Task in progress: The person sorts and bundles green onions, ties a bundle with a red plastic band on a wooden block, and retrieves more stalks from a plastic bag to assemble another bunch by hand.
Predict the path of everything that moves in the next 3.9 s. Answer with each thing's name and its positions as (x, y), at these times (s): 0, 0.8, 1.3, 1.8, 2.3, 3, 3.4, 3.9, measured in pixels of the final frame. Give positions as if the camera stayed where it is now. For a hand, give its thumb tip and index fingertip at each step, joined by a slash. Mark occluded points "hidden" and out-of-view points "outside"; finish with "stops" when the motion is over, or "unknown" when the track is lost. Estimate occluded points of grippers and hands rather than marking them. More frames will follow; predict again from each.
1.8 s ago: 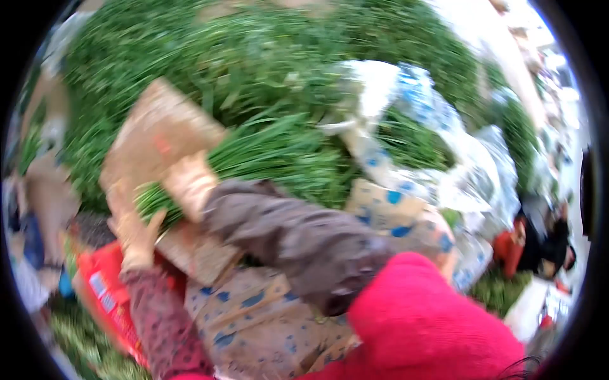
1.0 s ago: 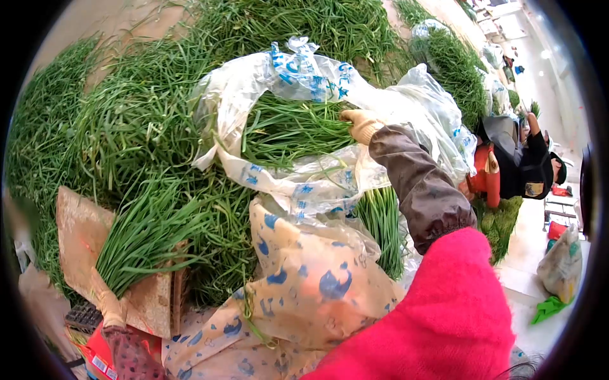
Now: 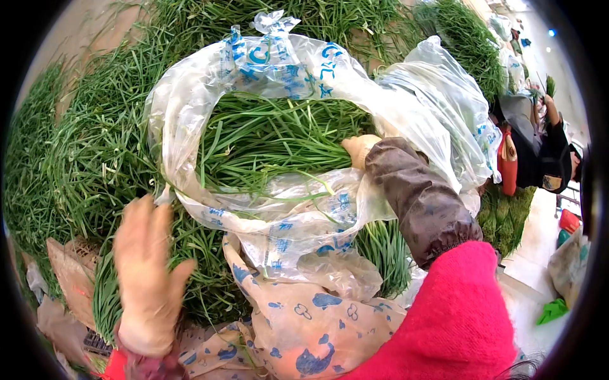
bunch of green onions: hidden (287, 158) (287, 158) (287, 158) (299, 154) (305, 131) (291, 198) (295, 196)
left hand: (178, 269)/(165, 207) (313, 189)/(325, 154) (311, 185)/(322, 149) (313, 185)/(310, 143) (313, 184)/(306, 148) (299, 175)/(281, 132) (269, 254)/(236, 198) (324, 194)/(312, 217)
right hand: (356, 161)/(349, 149) (359, 168)/(341, 127) (352, 164)/(343, 124) (353, 162)/(345, 125) (354, 163)/(344, 131) (356, 127)/(347, 107) (353, 218)/(361, 186) (355, 221)/(363, 179)

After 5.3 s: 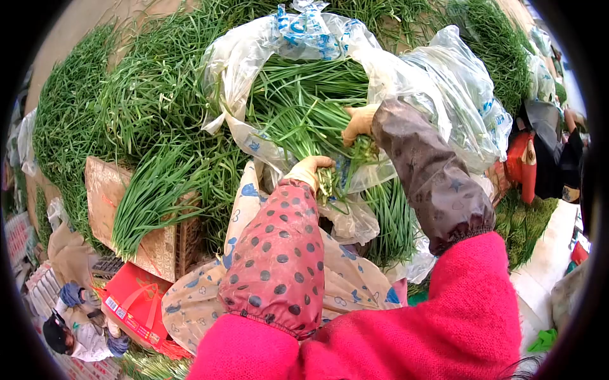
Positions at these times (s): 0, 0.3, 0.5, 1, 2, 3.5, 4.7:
bunch of green onions: (309, 133) (312, 134) (308, 128) (304, 107) (211, 88) (64, 296) (161, 350)
left hand: (329, 160)/(333, 162) (329, 151)/(333, 153) (327, 158)/(328, 160) (327, 175)/(324, 174) (205, 287)/(210, 237) (126, 336)/(104, 323) (175, 367)/(187, 339)
right hand: (348, 145)/(347, 112) (325, 162)/(346, 123) (343, 158)/(341, 117) (396, 118)/(359, 91) (230, 144)/(233, 140) (112, 362)/(73, 332) (151, 367)/(128, 364)

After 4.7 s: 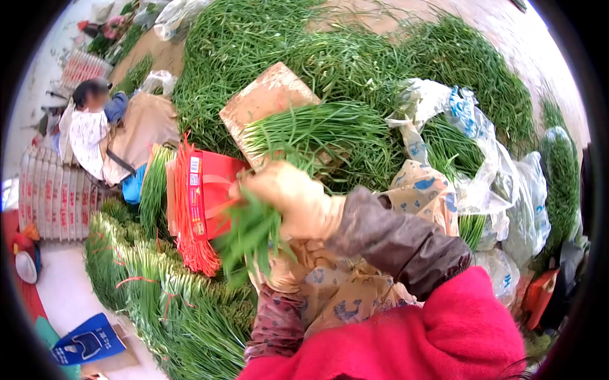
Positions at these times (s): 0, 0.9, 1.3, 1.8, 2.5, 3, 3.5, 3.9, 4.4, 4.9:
bunch of green onions: (252, 228) (302, 207) (320, 257) (326, 277) (308, 285) (310, 300) (281, 296) (289, 287) (297, 281) (299, 267)
left hand: (278, 245)/(320, 227) (321, 264)/(322, 249) (319, 315)/(320, 288) (322, 339)/(324, 318) (306, 348)/(309, 333) (300, 354)/(302, 333) (291, 351)/(294, 329) (300, 342)/(300, 316) (303, 327)/(298, 304) (299, 314)/(279, 286)
right hand: (261, 220)/(239, 191) (326, 283)/(299, 257) (375, 212)/(326, 200) (352, 181)/(344, 186) (311, 312)/(278, 294) (365, 273)/(335, 248) (379, 172)/(376, 161) (316, 236)/(305, 220) (328, 245)/(314, 227) (379, 158)/(370, 155)

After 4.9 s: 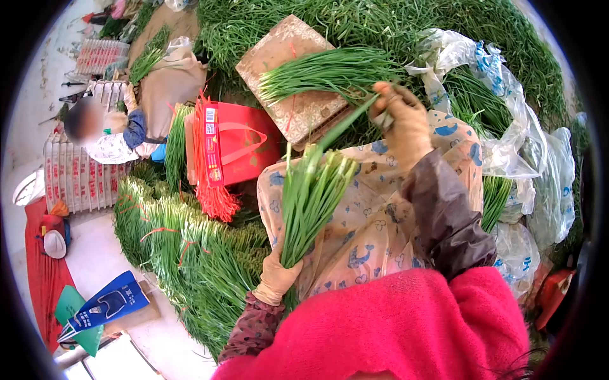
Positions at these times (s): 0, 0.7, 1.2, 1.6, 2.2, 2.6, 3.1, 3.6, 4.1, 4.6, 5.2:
bunch of green onions: (306, 209) (291, 202) (309, 206) (315, 205) (313, 204) (317, 204) (296, 201) (288, 197) (278, 195) (283, 197) (284, 193)
left hand: (302, 259)/(285, 227) (294, 246)/(268, 217) (292, 246)/(281, 216) (292, 246)/(288, 214) (290, 249)/(287, 213) (298, 246)/(290, 206) (284, 250)/(280, 220) (283, 250)/(283, 226) (282, 252)/(292, 233) (284, 250)/(296, 227) (282, 247)/(297, 225)
right hand: (381, 91)/(372, 90) (378, 108)/(382, 101) (350, 127)/(347, 119) (336, 171)/(332, 163) (345, 187)/(337, 154) (350, 170)/(340, 150) (415, 106)/(410, 101) (326, 159)/(323, 149) (384, 93)/(382, 88) (306, 151)/(300, 141) (387, 102)/(384, 96)

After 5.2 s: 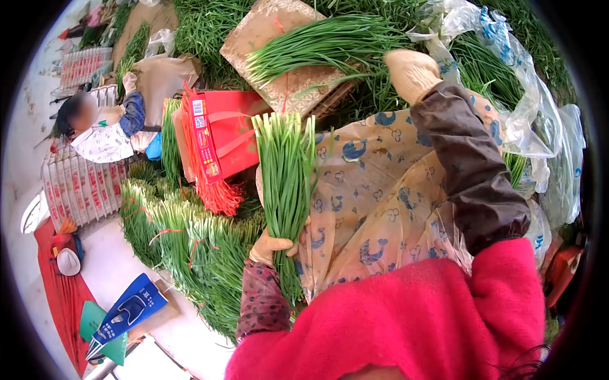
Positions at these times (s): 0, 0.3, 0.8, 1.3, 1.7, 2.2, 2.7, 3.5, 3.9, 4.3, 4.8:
bunch of green onions: (286, 185) (287, 182) (288, 181) (280, 178) (282, 180) (326, 190) (356, 202) (277, 111) (273, 101) (286, 39) (319, 46)
left hand: (290, 246)/(304, 218) (292, 243)/(305, 215) (287, 243)/(302, 215) (281, 243)/(300, 216) (284, 241)/(303, 216) (324, 259)/(331, 221) (343, 266)/(351, 225) (247, 143)/(271, 90) (260, 108)/(244, 89) (350, 95)/(332, 76) (360, 111)/(356, 99)
right hand: (392, 75)/(388, 68) (315, 160)/(325, 152) (398, 104)/(384, 87) (353, 143)/(338, 134) (357, 154)/(351, 150) (356, 156)/(321, 104) (377, 176)/(348, 135) (196, 206)/(172, 168) (299, 134)/(257, 75) (285, 28)/(260, 20) (286, 64)/(273, 34)

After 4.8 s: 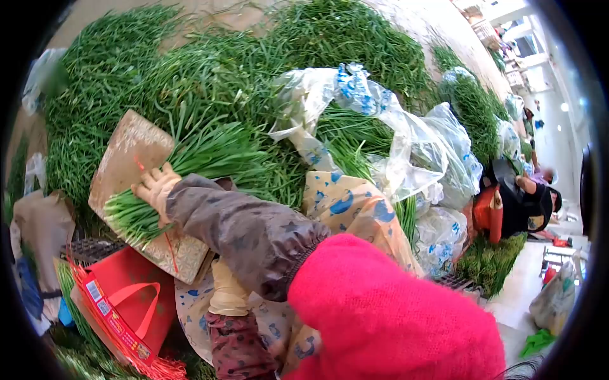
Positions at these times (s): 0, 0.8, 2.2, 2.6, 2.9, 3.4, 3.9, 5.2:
bunch of green onions: (186, 180) (170, 184) stops
bunch of green onions: (350, 160) (350, 160) (350, 160) (353, 161) (349, 152) (345, 160) (362, 136) (307, 195)
left hand: (256, 254)/(246, 242) (316, 188)/(302, 161) (344, 179)/(351, 162) (344, 192)/(342, 194) (351, 176)/(355, 171) (338, 191)/(342, 179) (335, 207)/(340, 200) (390, 220)/(374, 199)
right hand: (162, 221)/(138, 184) (361, 164)/(358, 142) (377, 123)/(374, 119) (358, 183)/(368, 160) (357, 195)/(362, 161) (354, 192)/(361, 160) (382, 159)/(375, 140) (401, 177)/(383, 145)

